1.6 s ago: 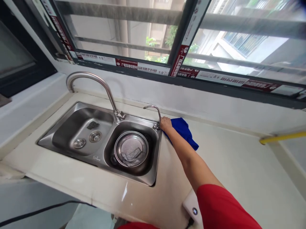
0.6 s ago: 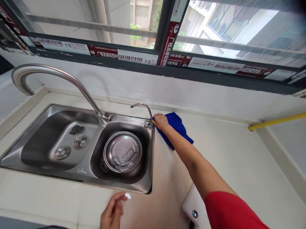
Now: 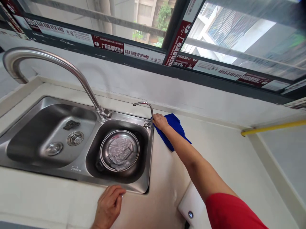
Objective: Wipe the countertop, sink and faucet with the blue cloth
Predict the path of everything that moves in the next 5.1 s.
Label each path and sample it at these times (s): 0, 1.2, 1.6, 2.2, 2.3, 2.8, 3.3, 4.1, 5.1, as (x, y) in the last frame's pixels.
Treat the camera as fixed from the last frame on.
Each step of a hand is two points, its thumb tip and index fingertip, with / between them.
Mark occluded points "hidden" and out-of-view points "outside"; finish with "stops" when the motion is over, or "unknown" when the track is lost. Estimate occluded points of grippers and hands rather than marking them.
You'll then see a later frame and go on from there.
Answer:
blue cloth: (174, 128) (171, 128) (171, 128) (178, 136) (183, 140) (185, 141) (183, 140) (167, 128) (167, 134)
right hand: (153, 120)/(154, 118) (153, 120)/(155, 118) (152, 121)/(154, 119) (163, 125)/(165, 126) (168, 128)/(170, 130) (166, 128)/(166, 123) (166, 133)/(168, 130) (154, 121)/(155, 117) (153, 128)/(155, 121)

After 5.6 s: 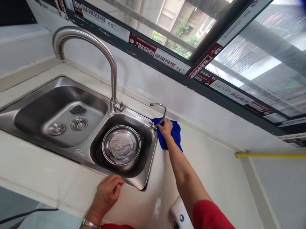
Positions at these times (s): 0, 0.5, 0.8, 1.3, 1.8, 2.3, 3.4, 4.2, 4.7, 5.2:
blue cloth: (170, 133) (172, 133) (170, 139) (171, 140) (171, 139) (170, 139) (173, 134) (171, 133) (169, 131) (168, 131)
right hand: (160, 124)/(161, 122) (159, 127)/(162, 122) (157, 133)/(160, 126) (156, 131)/(160, 126) (155, 130)/(158, 126) (154, 133)/(154, 131) (159, 128)/(156, 127) (165, 121)/(163, 120) (155, 121)/(157, 118) (156, 122)/(158, 120)

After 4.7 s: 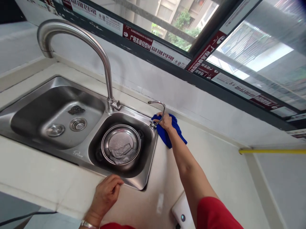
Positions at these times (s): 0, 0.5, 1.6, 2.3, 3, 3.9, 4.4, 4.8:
blue cloth: (170, 129) (168, 129) (171, 131) (167, 150) (176, 153) (176, 132) (174, 136) (169, 148)
left hand: (116, 182)/(123, 184) (116, 183)/(123, 185) (116, 183)/(122, 185) (112, 191)/(121, 193) (112, 189)/(119, 189) (112, 188)/(118, 190) (109, 191)/(117, 191) (109, 189)/(117, 190)
right hand: (155, 119)/(157, 116) (156, 120)/(157, 117) (159, 124)/(162, 118) (157, 144)/(159, 135) (163, 149)/(160, 141) (160, 131)/(156, 126) (157, 136)/(155, 135) (157, 158)/(150, 152)

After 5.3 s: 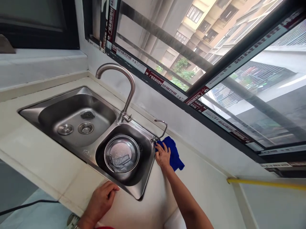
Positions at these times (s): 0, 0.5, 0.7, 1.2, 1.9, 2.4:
blue cloth: (172, 153) (173, 151) (172, 151) (165, 162) (169, 146) (171, 144)
right hand: (158, 152)/(154, 148) (158, 147)/(155, 142) (156, 149)/(154, 144) (151, 168)/(146, 162) (159, 146)/(159, 139) (160, 141)/(160, 135)

